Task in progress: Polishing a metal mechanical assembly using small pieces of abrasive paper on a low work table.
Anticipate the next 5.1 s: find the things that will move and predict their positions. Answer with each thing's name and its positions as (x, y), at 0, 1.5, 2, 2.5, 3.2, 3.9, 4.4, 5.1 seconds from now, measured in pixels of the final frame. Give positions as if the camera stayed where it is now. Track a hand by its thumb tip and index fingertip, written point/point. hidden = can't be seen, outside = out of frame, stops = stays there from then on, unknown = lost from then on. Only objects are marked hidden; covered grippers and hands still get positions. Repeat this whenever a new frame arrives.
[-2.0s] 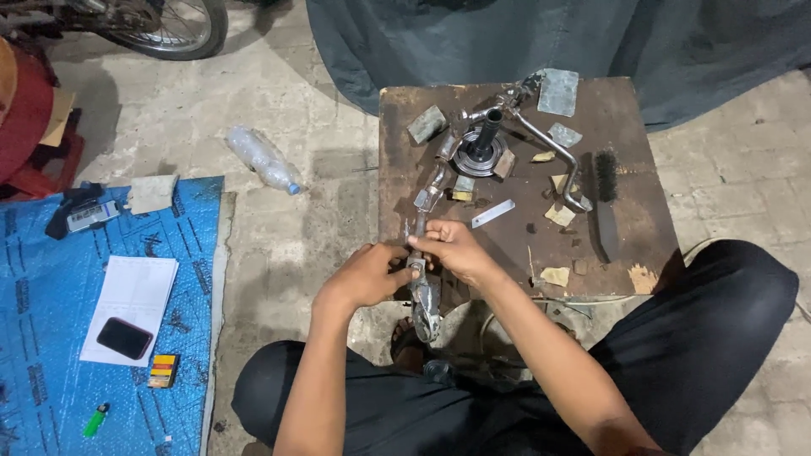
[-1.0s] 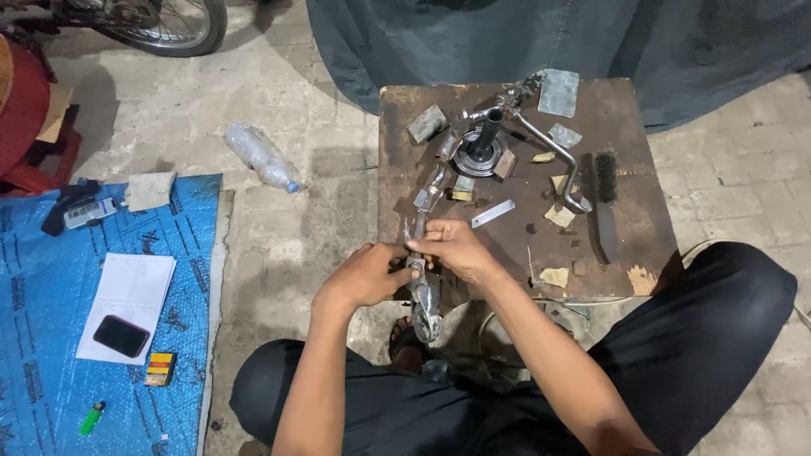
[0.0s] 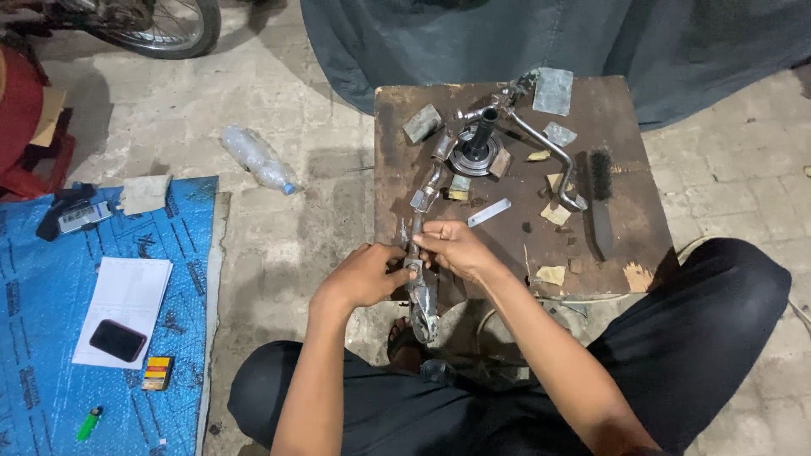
small dark piece of abrasive paper: (414, 238) (424, 232) (435, 249) (439, 249) (444, 255) (440, 242) (440, 240) (420, 242)
left hand: (411, 275)/(403, 258) (413, 273)/(401, 259) (412, 268)/(418, 247) (432, 260)/(441, 246) (432, 273)/(443, 257) (432, 252)/(442, 241) (423, 242)/(429, 228) (393, 228)/(393, 221)
right hand: (416, 239)/(421, 239) (423, 231)/(430, 228) (441, 250)/(441, 240) (438, 257)/(441, 238) (446, 259)/(453, 252) (439, 250)/(441, 243) (430, 248)/(431, 240) (433, 252)/(420, 250)

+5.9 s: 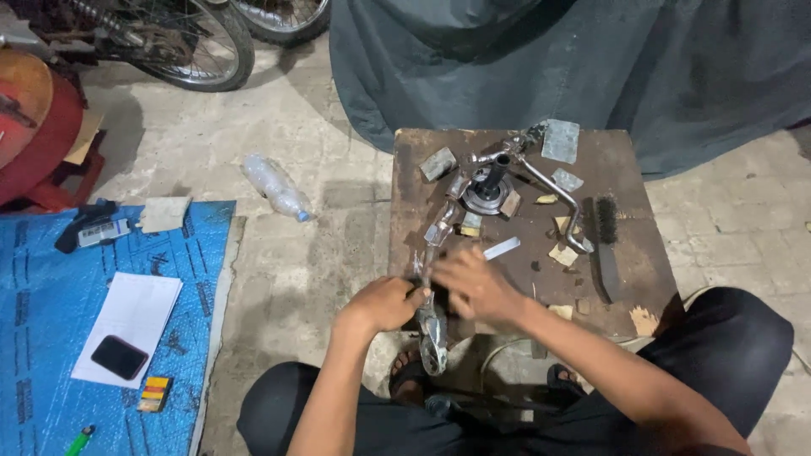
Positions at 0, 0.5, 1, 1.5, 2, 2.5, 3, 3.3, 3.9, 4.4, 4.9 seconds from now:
left hand: (425, 293)/(410, 296) (438, 307)/(410, 289) stops
right hand: (449, 286)/(430, 277) (440, 283)/(427, 279) (439, 274)/(419, 277) (434, 271)/(421, 274) (434, 272)/(421, 280) (434, 274)/(422, 283) (431, 276)/(422, 282) (435, 276)/(420, 281) (440, 264)/(422, 270) (437, 277)/(421, 279) (438, 257)/(427, 259)

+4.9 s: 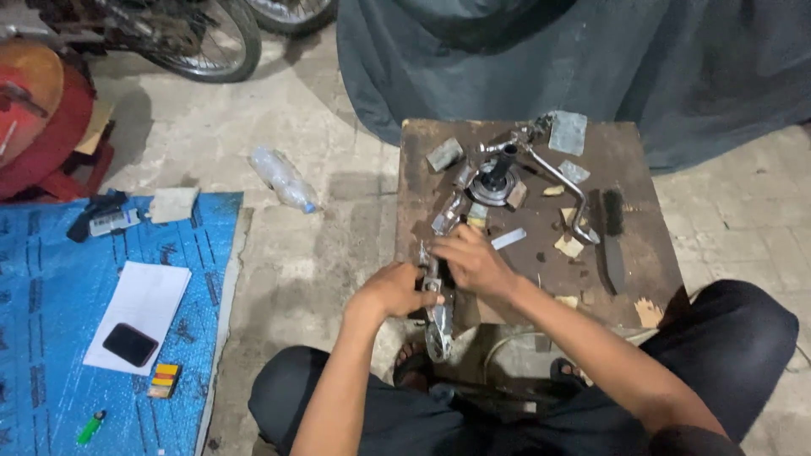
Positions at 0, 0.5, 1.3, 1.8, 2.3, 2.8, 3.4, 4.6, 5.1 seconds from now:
right hand: (445, 250)/(434, 253) (444, 270)/(430, 266) (436, 264)/(436, 267) (440, 267)/(438, 263) (449, 255)/(441, 261) (449, 265)/(431, 263) (448, 264)/(428, 255) (430, 257)/(447, 254) (430, 262)/(433, 264)

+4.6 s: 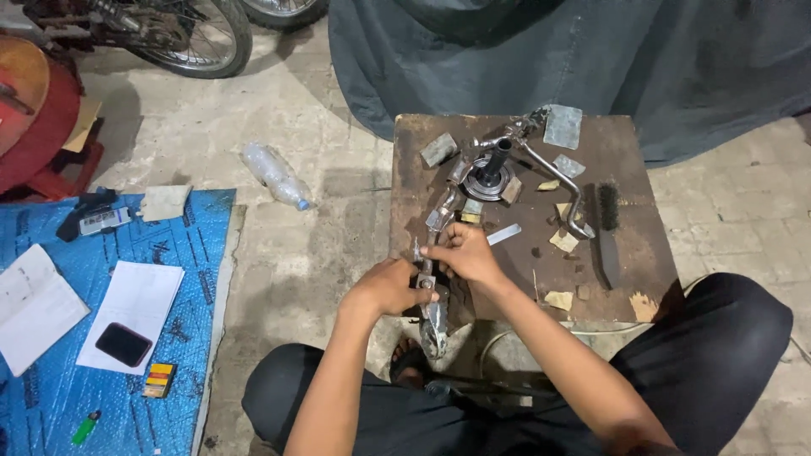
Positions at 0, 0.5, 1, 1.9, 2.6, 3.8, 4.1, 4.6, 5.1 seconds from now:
right hand: (426, 248)/(442, 245) (426, 253)/(429, 255) (422, 255)/(431, 256) (423, 254)/(434, 258) (428, 245)/(432, 256) (422, 248)/(436, 252) (429, 251)/(443, 254) stops

